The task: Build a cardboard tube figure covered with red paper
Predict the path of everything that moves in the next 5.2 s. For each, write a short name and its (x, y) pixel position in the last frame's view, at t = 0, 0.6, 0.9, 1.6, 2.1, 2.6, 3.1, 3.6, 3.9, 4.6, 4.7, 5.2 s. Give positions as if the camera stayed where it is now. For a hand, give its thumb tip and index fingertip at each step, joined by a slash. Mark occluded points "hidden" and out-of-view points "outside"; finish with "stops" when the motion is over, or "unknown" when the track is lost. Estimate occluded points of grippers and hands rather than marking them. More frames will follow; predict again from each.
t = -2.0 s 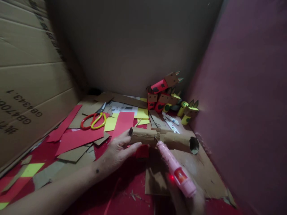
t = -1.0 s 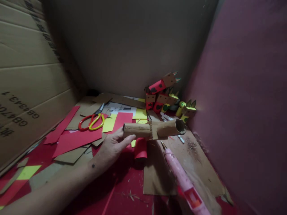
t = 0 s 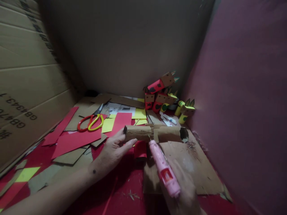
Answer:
pink hot glue gun: (164, 168) (192, 148) (192, 148) (202, 157) stops
cardboard tube figure: (155, 133) (151, 124) (153, 125) (162, 136) (164, 123) (166, 127) (165, 126) (168, 127) stops
red paper sheet: (122, 122) (122, 122) (122, 122) (122, 122) (122, 122) (120, 126) (114, 140) (131, 141) (124, 138) (122, 137) stops
left hand: (137, 139)/(143, 133) (132, 129)/(135, 128) (132, 131)/(136, 128) (134, 138)/(139, 128) (110, 139)/(117, 133) (112, 138)/(114, 141) (117, 121)/(115, 117) (131, 115)/(127, 116) (123, 114)/(120, 113) (119, 113)/(115, 112) (119, 113)/(115, 112) (113, 110)/(110, 108)
right hand: (162, 179)/(161, 156) (198, 154)/(193, 139) (201, 152)/(196, 140) (167, 145)/(167, 129) (168, 126)/(168, 114) (170, 130)/(169, 120) (171, 130)/(169, 121) (171, 130)/(168, 121) (171, 129)/(170, 120) (172, 128)/(170, 120) (171, 128)/(170, 121) (170, 128)/(171, 118)

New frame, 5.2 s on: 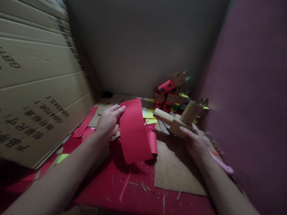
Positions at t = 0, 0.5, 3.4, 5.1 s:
red paper sheet: (134, 131) (131, 153) (126, 161) (124, 160)
left hand: (127, 108)/(124, 107) (138, 116)/(137, 116) (148, 120)/(140, 109) (143, 118)/(139, 107)

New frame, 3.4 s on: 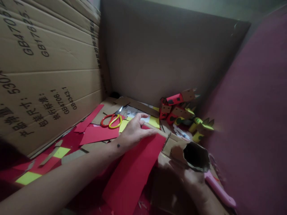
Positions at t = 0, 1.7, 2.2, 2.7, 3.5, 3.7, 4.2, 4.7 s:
cardboard tube figure: hidden hidden hidden (181, 146) (175, 158) (178, 156) (179, 152) (177, 151)
red paper sheet: (134, 170) (134, 168) (130, 175) (142, 159) (148, 153) (151, 147) (154, 139) (153, 144)
left hand: (158, 130)/(150, 117) (154, 127)/(149, 115) (165, 139)/(150, 114) (156, 136)/(151, 111) unknown

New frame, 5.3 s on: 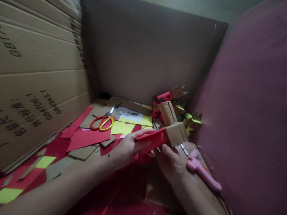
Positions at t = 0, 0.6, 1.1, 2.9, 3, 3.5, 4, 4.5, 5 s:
cardboard tube figure: (173, 131) (176, 132) (175, 133) (186, 131) stops
red paper sheet: (152, 140) (155, 146) (155, 146) (166, 137) (167, 137) (166, 137) (167, 138) (169, 137) (169, 139)
red and yellow scissors: (104, 121) (104, 121) (104, 121) hidden (130, 156) (138, 156) (138, 156) (141, 157) (140, 159)
left hand: (153, 142)/(156, 130) (147, 134)/(149, 139) (146, 131)/(146, 138) unknown
right hand: (164, 144)/(165, 134) (169, 144)/(170, 137) (170, 145)/(172, 141) (179, 136)/(182, 133) (179, 136)/(181, 133) (179, 136)/(182, 134) (178, 137)/(182, 134) (181, 137)/(184, 133) (181, 138)/(183, 133)

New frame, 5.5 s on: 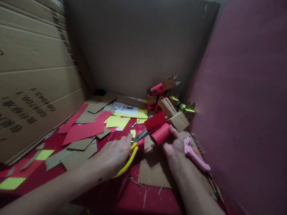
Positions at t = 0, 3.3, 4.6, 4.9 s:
cardboard tube figure: (175, 119) (151, 105) (162, 119) (161, 119)
red paper sheet: (158, 127) (138, 121) (146, 131) (144, 131)
red and yellow scissors: (133, 146) (103, 123) (98, 125) (98, 125)
left hand: (128, 153)/(132, 138) (105, 122)/(104, 122) (145, 137)/(149, 135) (143, 136)/(146, 137)
right hand: (169, 126)/(172, 122) (144, 113)/(147, 110) (154, 127)/(157, 122) (151, 126)/(154, 123)

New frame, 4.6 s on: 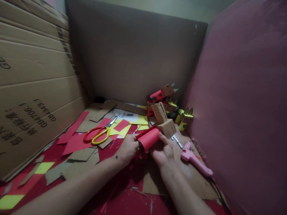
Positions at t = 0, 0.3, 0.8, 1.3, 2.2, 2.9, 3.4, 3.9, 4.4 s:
pink hot glue gun: (195, 159) (195, 159) (191, 157) (196, 154) (156, 159) (157, 158) (157, 158) (156, 158) (158, 155)
cardboard tube figure: (164, 125) (163, 126) (157, 122) (157, 124) (158, 126) stops
red paper sheet: (148, 138) (147, 137) (141, 132) (142, 133) (144, 136) stops
left hand: (148, 144)/(152, 142) (146, 143)/(149, 144) (137, 138)/(143, 134) (135, 140)/(142, 138) (139, 139)/(144, 135) (140, 140)/(144, 136) (138, 139)/(142, 140) (137, 140)/(143, 139) (140, 141)/(143, 139)
right hand: (157, 133)/(159, 128) (154, 133)/(157, 130) (194, 160)/(198, 146) (197, 158)/(201, 148) (155, 162)/(152, 152) (155, 165)/(153, 153) (155, 165)/(154, 153) (154, 165)/(153, 153) (153, 160)/(152, 149)

